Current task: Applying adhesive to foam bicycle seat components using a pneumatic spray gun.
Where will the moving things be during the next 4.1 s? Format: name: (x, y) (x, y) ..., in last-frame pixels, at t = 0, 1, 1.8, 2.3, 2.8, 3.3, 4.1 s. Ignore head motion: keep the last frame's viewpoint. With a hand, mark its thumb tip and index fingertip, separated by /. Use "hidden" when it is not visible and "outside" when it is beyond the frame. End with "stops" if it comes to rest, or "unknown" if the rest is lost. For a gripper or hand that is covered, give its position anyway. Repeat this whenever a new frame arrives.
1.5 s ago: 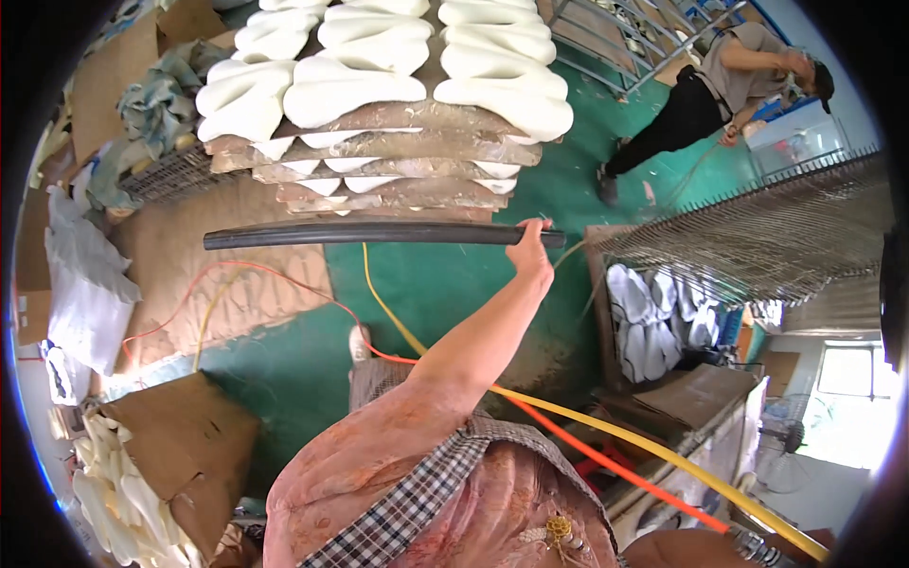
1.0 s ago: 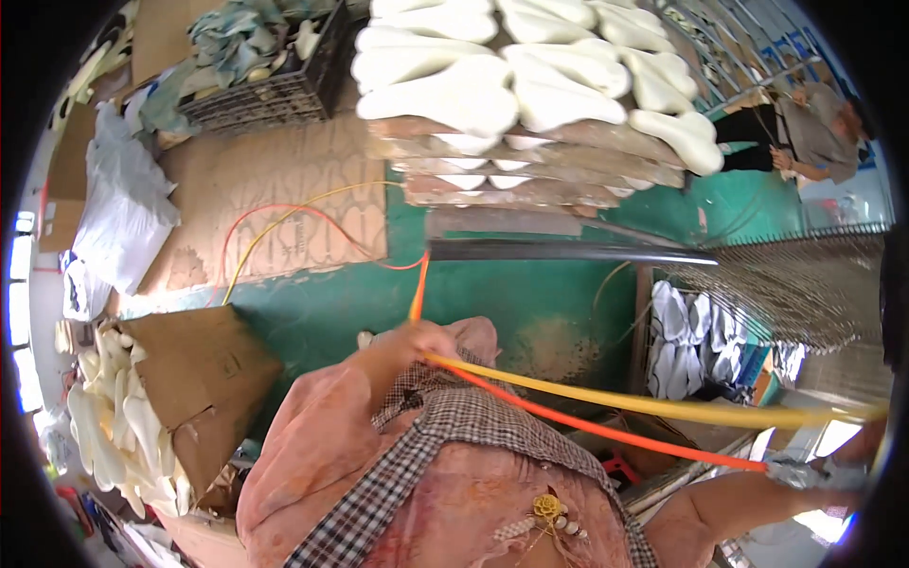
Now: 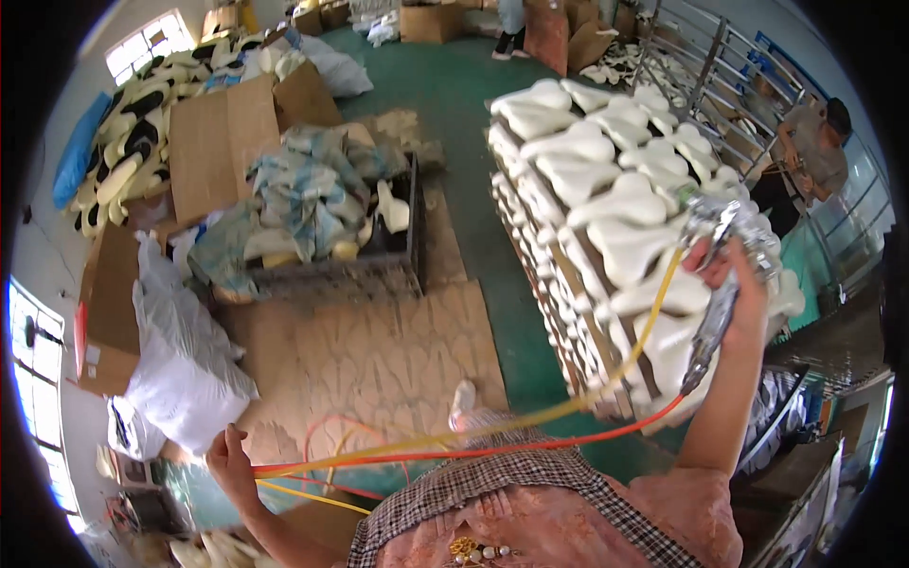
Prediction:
metal spray gun: (724, 248) (531, 13) (519, 12) (508, 10) (630, 38) (683, 66) (663, 54)
yellow and orange hoses: (454, 443) (416, 160) (413, 159) (418, 156) (449, 173) (493, 198) (505, 173)
left hand: (231, 426)/(243, 439) (387, 133)/(384, 137) (405, 130)/(401, 135) (419, 127)/(415, 133) (441, 134)/(436, 139) (461, 152)/(454, 157) (485, 138)/(480, 144)
right hand: (733, 240)/(713, 237) (517, 23)/(531, 26) (505, 18)/(517, 25) (490, 13)/(513, 21) (613, 44)/(623, 52) (670, 69)/(678, 78) (652, 55)/(659, 64)

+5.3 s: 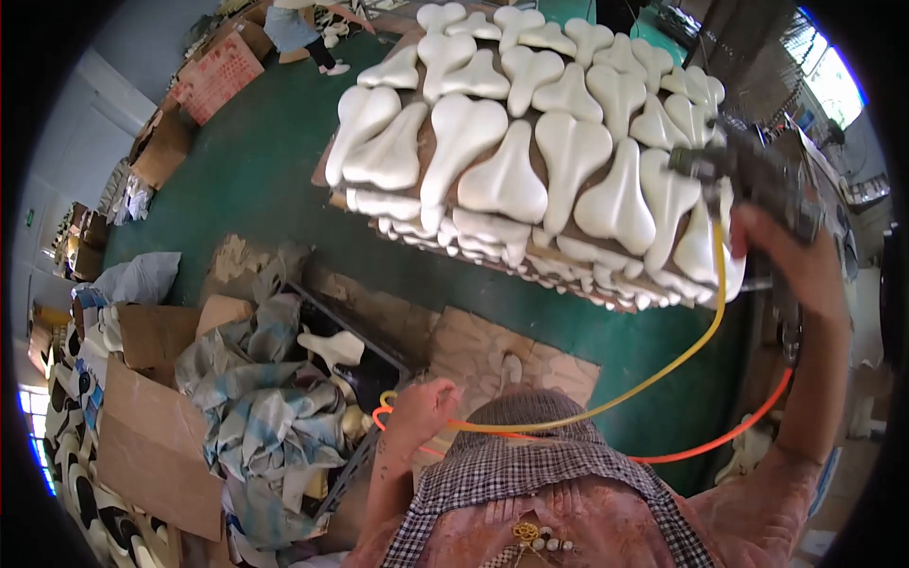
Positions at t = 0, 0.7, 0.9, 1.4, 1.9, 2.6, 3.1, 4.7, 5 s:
metal spray gun: (758, 182) (827, 247) (819, 287) (824, 252) (853, 296) (873, 323) (874, 306) (788, 131) (698, 10)
yellow and orange hoses: (540, 430) (592, 458) (620, 439) (656, 416) (659, 445) (669, 474) (700, 444) (616, 362) (578, 286)
left hand: (460, 396)/(454, 395) (515, 431)/(504, 428) (561, 413)/(547, 415) (601, 400)/(586, 400) (607, 418)/(592, 418) (614, 447)/(600, 444) (650, 419)/(634, 419) (506, 350)/(492, 344) (493, 259)/(488, 260)
right hand: (742, 218)/(741, 221) (813, 270)/(809, 252) (810, 319)/(798, 264) (820, 278)/(812, 234) (840, 329)/(839, 288) (859, 346)/(853, 354) (868, 318)/(863, 322) (794, 140)/(780, 140) (698, 7)/(694, 21)

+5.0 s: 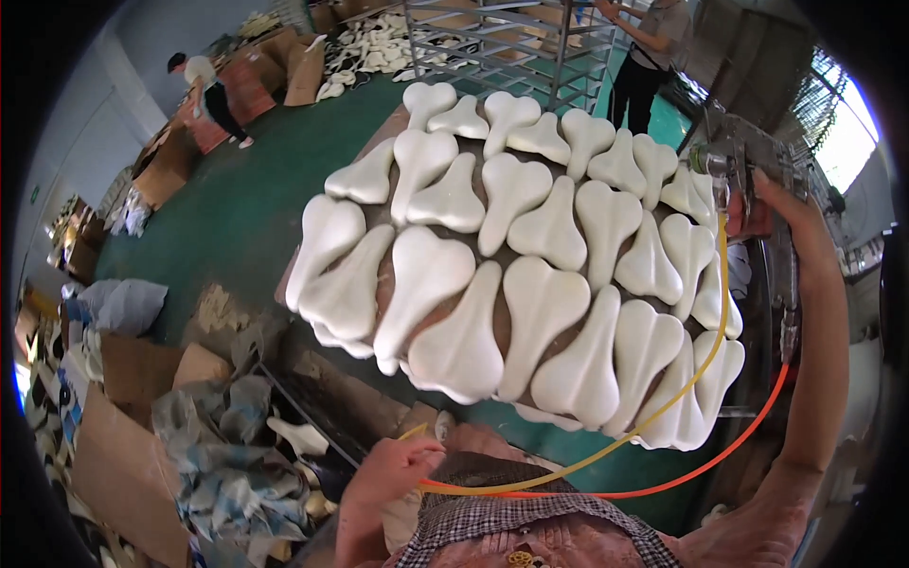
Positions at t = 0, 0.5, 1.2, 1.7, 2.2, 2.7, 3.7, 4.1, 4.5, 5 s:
metal spray gun: (753, 177) (642, 81) (804, 249) (787, 558) (811, 460) (781, 354) (750, 339) (770, 329) (796, 345) (818, 373)
yellow and orange hoses: (518, 488) (440, 424) (502, 482) (667, 557) (744, 466) (748, 418) (731, 418) (755, 404) (784, 404) (717, 432)
cart stacked with boards of foam seats: (504, 341) (504, 341) (504, 341) (504, 341) (536, 333) (569, 338) (576, 306) (591, 310) (605, 309) (622, 320)
board of white foam seats: (525, 234) (525, 234) (525, 234) (525, 234) (600, 249) (605, 252) (560, 237) (559, 237) (560, 228) (572, 224)
left hand: (437, 459)/(434, 452) (385, 386)/(389, 387) (450, 459)/(445, 458) (719, 479)/(725, 459) (753, 402)/(752, 372) (742, 408)/(743, 372) (698, 409)/(694, 386) (686, 421)/(679, 411) (681, 420)/(676, 413) (720, 421)/(712, 413)
right hand: (756, 175)/(740, 191) (630, 67)/(634, 92) (805, 263)/(784, 265) (791, 566)/(783, 556) (815, 460)/(808, 456) (781, 347)/(775, 350) (748, 340)/(744, 345) (771, 332)/(764, 336) (801, 351)/(786, 348) (824, 364)/(814, 380)

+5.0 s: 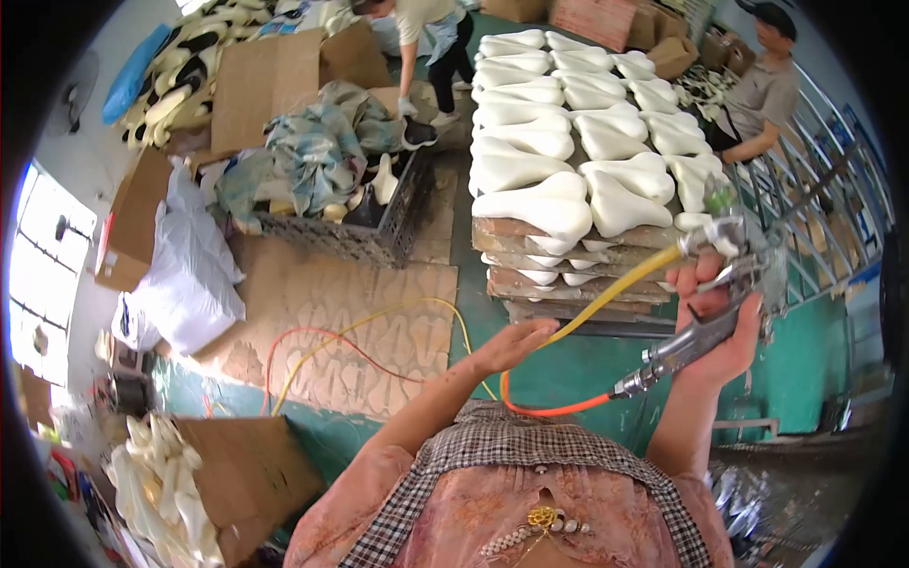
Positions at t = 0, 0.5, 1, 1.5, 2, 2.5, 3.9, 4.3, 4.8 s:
metal spray gun: (727, 281) (830, 304) (795, 341) (762, 351) (736, 379) (753, 446) (764, 417) (763, 413) (772, 401)
yellow and orange hoses: (528, 362) (530, 364) (552, 362) (521, 373) (486, 397) (520, 386) (644, 398) (648, 400) (661, 396)
cart stacked with boards of foam seats: (582, 234) (582, 234) (582, 234) (582, 234) (582, 234) (582, 234) (601, 236) stops
left hand: (544, 338)/(549, 321) (444, 360)/(440, 376) (463, 342)/(452, 348) (429, 369)/(432, 361) (366, 383)/(370, 380) (466, 374)/(463, 374) (487, 293)/(501, 295) (476, 292)/(489, 290) (477, 285)/(489, 283)
right hand: (756, 297)/(708, 273) (840, 315)/(834, 277) (800, 345)/(783, 322) (767, 355)/(750, 343) (737, 380)/(726, 369) (751, 445)/(746, 436) (768, 417)/(761, 412) (767, 411)/(759, 407) (773, 398)/(766, 394)

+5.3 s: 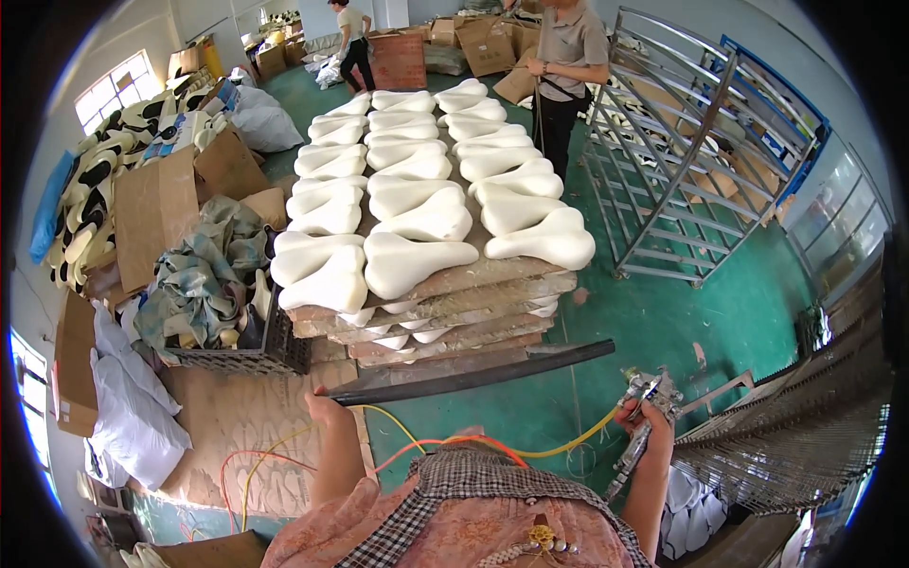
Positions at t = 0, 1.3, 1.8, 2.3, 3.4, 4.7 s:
metal spray gun: (648, 405) (753, 334) (820, 310) (747, 235) (716, 235) (705, 276)
yellow and orange hoses: (490, 442) (566, 398) (614, 342) (627, 302) (634, 287) (612, 331)
cart stacked with boards of foam seats: (429, 291) (468, 292) stops
board of white foam seats: (412, 177) (424, 185) (421, 179) (421, 172) (442, 165) (462, 169)
left hand: (307, 391)/(319, 386) (304, 374)/(288, 380) (362, 315)/(366, 321) (363, 317)/(367, 310) (375, 317)/(379, 312) (403, 295)/(409, 296)
right hand: (646, 404)/(637, 401) (762, 324)/(749, 319) (831, 318)/(819, 299) (750, 234)/(736, 231) (714, 229)/(708, 229) (705, 269)/(698, 270)

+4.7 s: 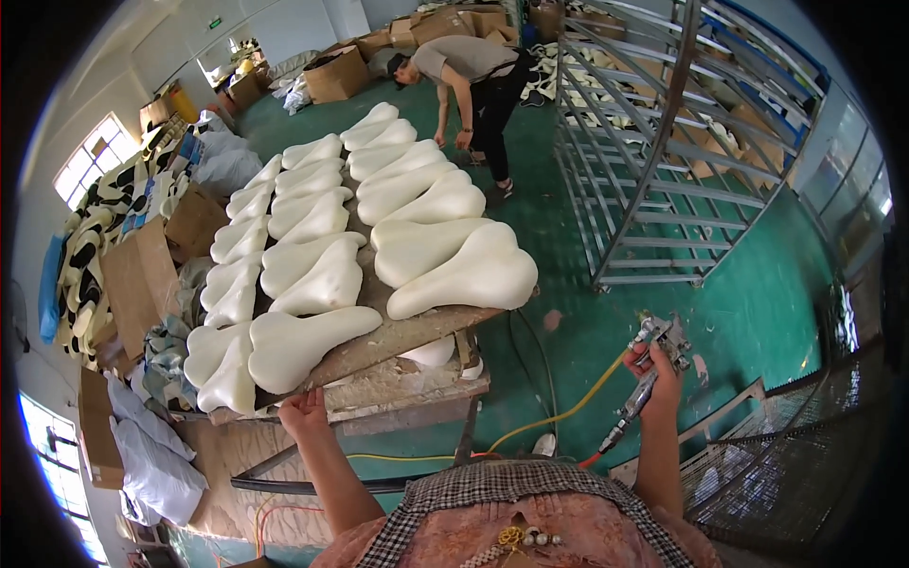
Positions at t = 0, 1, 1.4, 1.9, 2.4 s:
yellow and orange hoses: (504, 440) (523, 438) (526, 439) (540, 431) (572, 415)
board of white foam seats: (330, 248) (330, 240) (338, 230) (371, 180) outside
left hand: (294, 395)/(297, 396) (297, 389)/(299, 373) (297, 386)/(297, 370) (307, 360)/(308, 339) (393, 22)/(407, 7)

